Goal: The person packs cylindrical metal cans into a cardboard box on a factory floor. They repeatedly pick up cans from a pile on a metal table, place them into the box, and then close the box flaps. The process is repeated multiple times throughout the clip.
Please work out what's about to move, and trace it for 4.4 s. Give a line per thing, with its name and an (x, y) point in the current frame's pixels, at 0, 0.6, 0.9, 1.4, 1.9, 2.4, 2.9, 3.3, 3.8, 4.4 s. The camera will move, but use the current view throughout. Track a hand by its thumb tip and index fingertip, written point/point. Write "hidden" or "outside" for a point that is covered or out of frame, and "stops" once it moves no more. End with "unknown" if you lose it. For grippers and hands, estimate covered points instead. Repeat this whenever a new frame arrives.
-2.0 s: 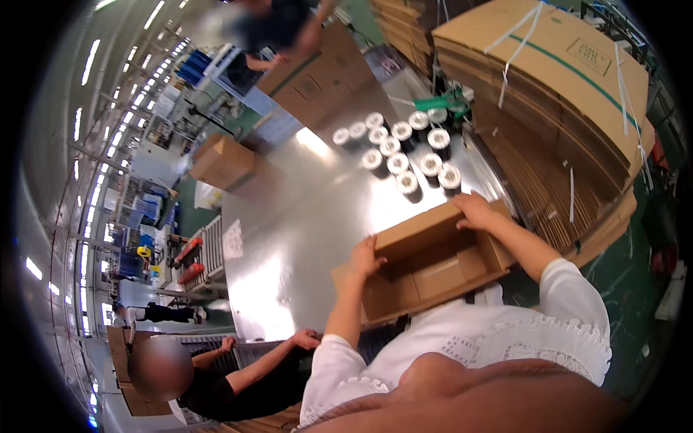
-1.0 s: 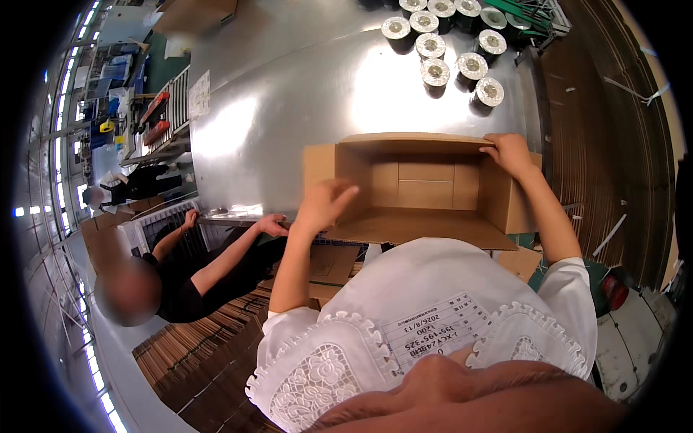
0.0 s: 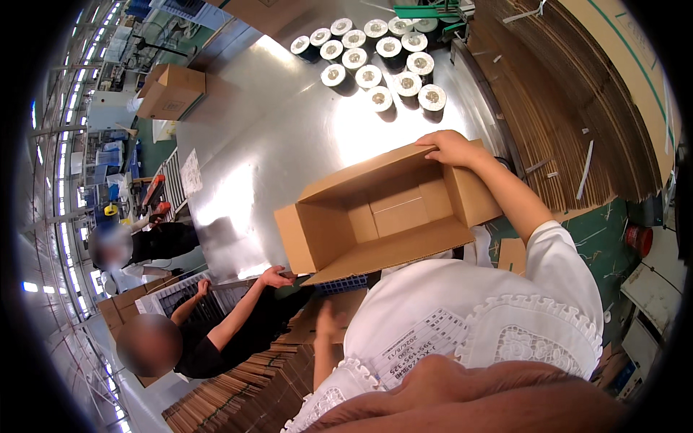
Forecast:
brown cardboard box: (388, 214) (388, 209) (371, 183) stops
pair of blue cans with white tops: (375, 89) (375, 89) (381, 91) (325, 92) (341, 213) (333, 207) stops
pair of blue cans with white tops: (427, 82) (427, 82) (434, 85) (443, 72) (389, 207) (356, 192) stops
pair of blue cans with white tops: hidden hidden hidden (340, 60) (340, 60) (340, 60) (350, 73) (353, 76) (298, 140) (386, 191)
pair of blue cans with white tops: hidden (402, 67) (402, 67) (402, 67) (402, 67) (402, 67) (404, 98) (399, 104) (442, 49) (405, 184)
left hand: (339, 312)/(330, 303) (352, 117)/(357, 95) (382, 106)/(390, 89) (310, 104)/(309, 99) (347, 221)/(342, 213) (322, 119)/(327, 123) (344, 86)/(334, 77) (357, 81)/(358, 78) (288, 142)/(294, 133) (390, 199)/(390, 192)
right hand: (431, 157)/(419, 143) (427, 149)/(415, 138) (445, 98)/(443, 73) (450, 80)/(446, 60) (403, 216)/(387, 196) (353, 158)/(356, 157) (413, 114)/(403, 86) (403, 106)/(395, 94) (462, 67)/(460, 38) (411, 193)/(410, 182)

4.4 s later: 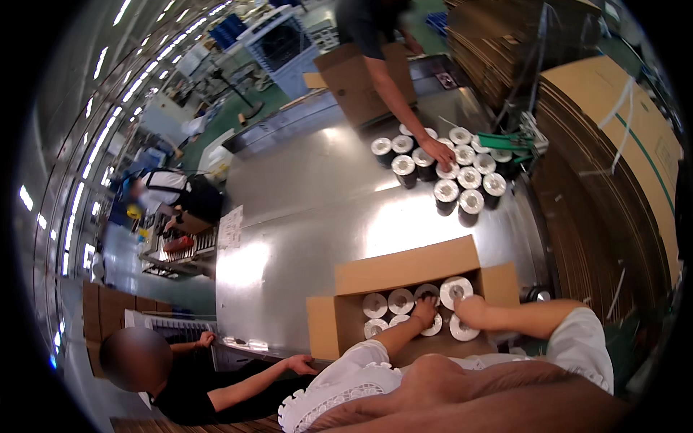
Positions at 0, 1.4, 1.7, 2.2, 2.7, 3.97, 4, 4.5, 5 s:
pair of blue cans with white tops: (460, 309) (461, 294) stops
pair of blue cans with white tops: (458, 199) (431, 214) (428, 217) (426, 220) (361, 283) (360, 331) stops
pair of blue cans with white tops: hidden (476, 214) (476, 234) (477, 232) (516, 221) (392, 327) stops
pair of blue cans with white tops: hidden hidden hidden hidden hidden (450, 215) (448, 217) (436, 236) (387, 291)
pair of blue cans with white tops: hidden hidden hidden hidden (489, 180) (479, 207) (478, 209) (481, 229) (528, 221)
left hand: (432, 318)/(432, 311) (445, 216)/(432, 211) (442, 216)/(428, 210) (437, 221)/(424, 219) (331, 266)/(341, 262) (441, 233)/(450, 219) (442, 232)/(452, 219) (435, 236)/(437, 224) (371, 275)/(379, 263)
right hand: (463, 317)/(462, 306) (475, 224)/(481, 204) (476, 245)/(480, 223) (476, 244)/(480, 225) (526, 224)/(520, 212) (473, 220)/(488, 202) (471, 222)/(487, 203) (476, 239)/(485, 222) (530, 242)/(542, 222)

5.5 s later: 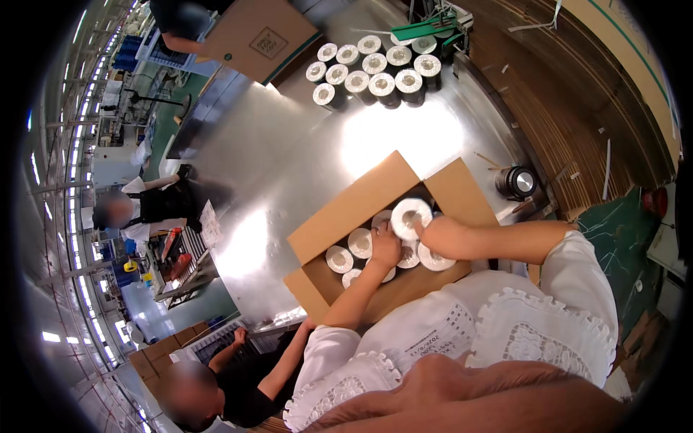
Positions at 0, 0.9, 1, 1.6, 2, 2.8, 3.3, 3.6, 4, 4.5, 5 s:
pair of blue cans with white tops: (423, 236) (418, 207) stops
pair of blue cans with white tops: (369, 84) (369, 84) (369, 84) (367, 93) (368, 115) (334, 276) (328, 277) stops
pair of blue cans with white tops: (418, 76) (421, 82) (425, 85) (445, 138) (445, 137) (377, 211) (359, 259) stops
pair of blue cans with white tops: hidden hidden hidden hidden hidden hidden (373, 86) (373, 86) (373, 86) (373, 86) (370, 115)
pair of blue cans with white tops: hidden hidden hidden hidden hidden (392, 87) (392, 87) (392, 87) (408, 96) (446, 138) (445, 142)
left hand: (403, 248)/(403, 228) (406, 253)/(412, 240) (389, 187)/(394, 177) (383, 96)/(368, 87) (381, 112)/(367, 108) (340, 286)/(338, 274) (341, 253)/(337, 245) (365, 276)/(368, 255) (357, 283)/(369, 270) (364, 107)/(373, 104) (371, 122)/(371, 114)
right hand: (434, 244)/(421, 223) (411, 94)/(437, 80) (417, 96)/(437, 84) (451, 156)/(453, 135) (449, 152)/(452, 132) (417, 224)/(389, 200) (373, 277)/(356, 255) (392, 163)/(391, 155) (406, 113)/(427, 92) (453, 157)/(452, 136) (450, 158)/(449, 138)

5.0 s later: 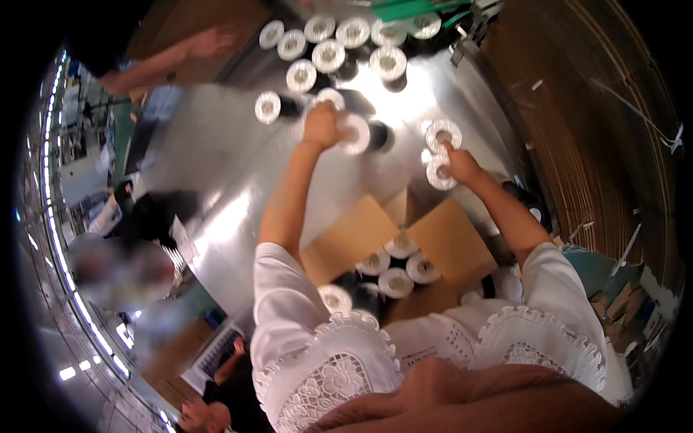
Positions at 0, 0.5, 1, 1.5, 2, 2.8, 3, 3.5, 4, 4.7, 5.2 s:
brown cardboard box: (395, 265) (395, 265) (395, 265) (353, 280) (348, 298) (353, 338) (319, 347) (245, 329) outside stops
pair of blue cans with white tops: (346, 122) (376, 323) (375, 298) (368, 307) (368, 307) hidden hidden hidden hidden hidden hidden
pair of blue cans with white tops: (442, 155) (458, 119) (421, 269) (407, 240) hidden hidden hidden hidden hidden hidden hidden
left hand: (348, 130)/(347, 117) (353, 320)/(356, 307) (386, 295)/(386, 285) (312, 327)/(280, 330) (327, 307)/(320, 302) (354, 311)/(340, 303) (311, 302)/(288, 299) (278, 286)/(259, 276) (340, 151)/(331, 118) unknown
right hand: (445, 168)/(445, 141) (470, 134)/(478, 100) (435, 283)/(417, 260) (464, 197)/(481, 193) (374, 247)/(386, 248) (402, 252)/(405, 222) (366, 284)/(374, 244) (438, 251)/(434, 243) (609, 261)/(609, 248) unknown

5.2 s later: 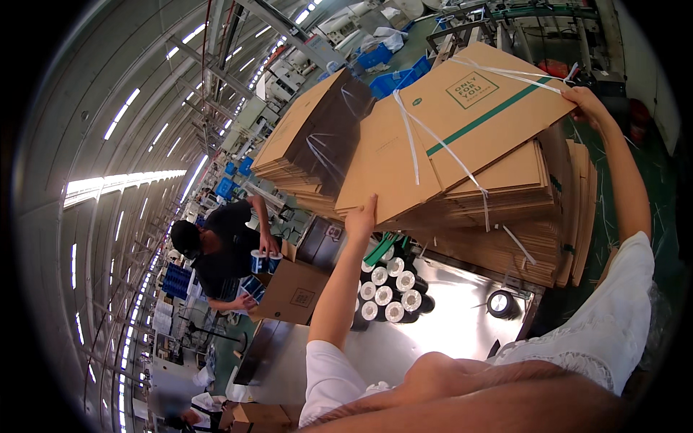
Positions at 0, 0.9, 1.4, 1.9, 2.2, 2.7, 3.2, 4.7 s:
printed cardboard box: (449, 130) (600, 216) (538, 172) (485, 147) (443, 161) (385, 187) (334, 299) (405, 422)
white plastic strap: (509, 74) (509, 74) (589, 135) (586, 196) (573, 147) (587, 208) hidden hidden
left hand: (370, 196)/(372, 213) (523, 290)/(503, 299) (478, 314)/(475, 308) (436, 347)/(428, 339) (395, 366)/(386, 358) (364, 405)/(358, 396) outside outside
right hand: (565, 90)/(568, 99) (597, 288)/(585, 284) (610, 196)/(606, 187) (612, 184)/(615, 187) (611, 139)/(596, 136) (617, 202)/(618, 204) (549, 209)/(536, 200) (428, 354)/(426, 339)

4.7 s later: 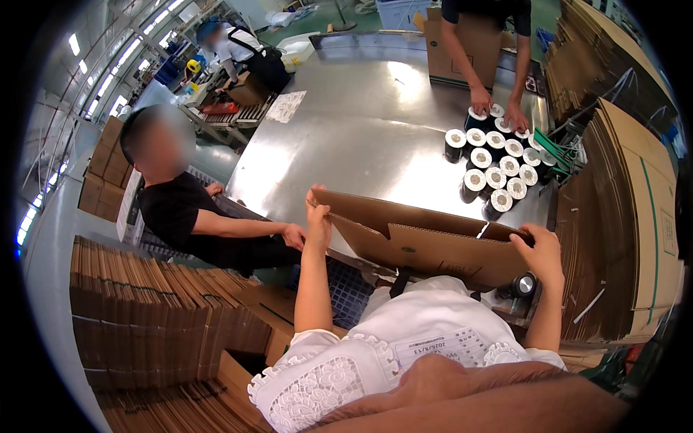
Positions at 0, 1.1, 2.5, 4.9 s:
printed cardboard box: (428, 238) (468, 241) (471, 245) (409, 222)
left hand: (325, 206)/(315, 185) (431, 252)/(412, 243) (439, 203)/(437, 188) (339, 217)/(335, 213)
right hand: (516, 238)/(526, 231) (484, 260)/(494, 269) (527, 260)/(536, 237) (502, 300)/(520, 285)

